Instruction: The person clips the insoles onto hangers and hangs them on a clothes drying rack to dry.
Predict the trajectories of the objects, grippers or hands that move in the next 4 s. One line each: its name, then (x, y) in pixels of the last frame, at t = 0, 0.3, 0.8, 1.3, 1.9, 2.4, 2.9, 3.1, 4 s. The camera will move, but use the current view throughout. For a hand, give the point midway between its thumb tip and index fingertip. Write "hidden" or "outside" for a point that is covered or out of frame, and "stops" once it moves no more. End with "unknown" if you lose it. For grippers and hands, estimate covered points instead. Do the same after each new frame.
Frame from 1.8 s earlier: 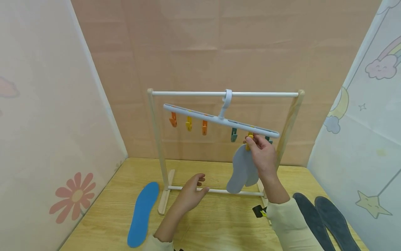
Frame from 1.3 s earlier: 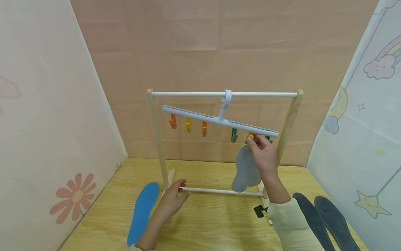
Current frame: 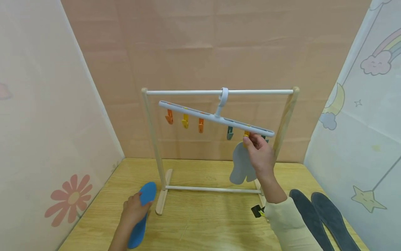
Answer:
light gray insole: (241, 163) (240, 165) (240, 165) (239, 165) (238, 165) (234, 169) stops
left hand: (146, 201) (145, 203) (142, 206) (141, 211) (141, 210) (140, 206) (139, 201) (140, 198) (143, 198)
right hand: (249, 136) (250, 136) (250, 139) (250, 140) (251, 141) (246, 144) (236, 141) (234, 141) (233, 133)

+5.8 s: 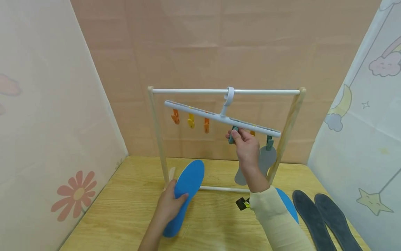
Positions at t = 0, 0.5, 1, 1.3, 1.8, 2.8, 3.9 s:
blue insole: (185, 195) (194, 191) (200, 189) (203, 188) (206, 185) (214, 180) (218, 175)
left hand: (186, 191) (195, 186) (202, 184) (206, 183) (209, 181) (217, 175) (221, 170)

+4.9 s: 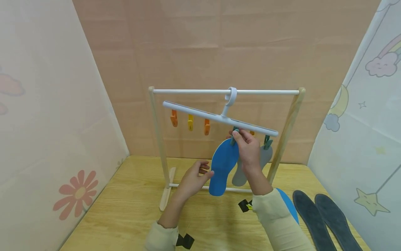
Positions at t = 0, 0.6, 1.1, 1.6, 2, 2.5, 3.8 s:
blue insole: (223, 166) (228, 166) (228, 166) (228, 165) (227, 163) (225, 156) (225, 156)
left hand: (214, 168) (176, 129) (179, 116) (181, 118) (183, 121) stops
right hand: (238, 129) (239, 130) (239, 130) (239, 130) (241, 133) (244, 141) (293, 166)

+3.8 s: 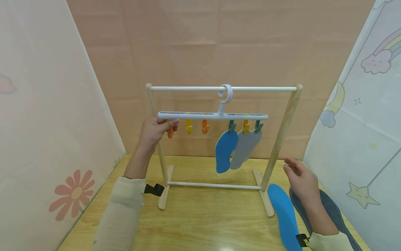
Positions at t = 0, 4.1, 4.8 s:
dark gray fleece insole: (335, 220) (325, 206) (317, 202)
right hand: (291, 163) (338, 209) unknown

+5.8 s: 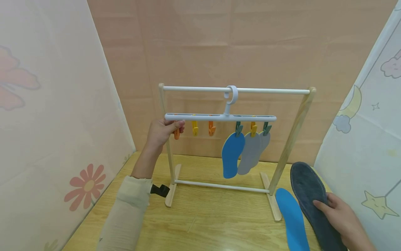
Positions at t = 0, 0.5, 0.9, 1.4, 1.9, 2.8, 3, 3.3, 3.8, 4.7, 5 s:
dark gray fleece insole: (315, 205) (304, 204) (296, 203) (284, 200) (276, 199) (262, 195) (258, 195) (253, 192) (246, 191) (231, 191) (227, 190)
right hand: (320, 202) (309, 198) (299, 196) (288, 194) (279, 192) (265, 190) (261, 190) (256, 188) (249, 188) (234, 184) (230, 183)

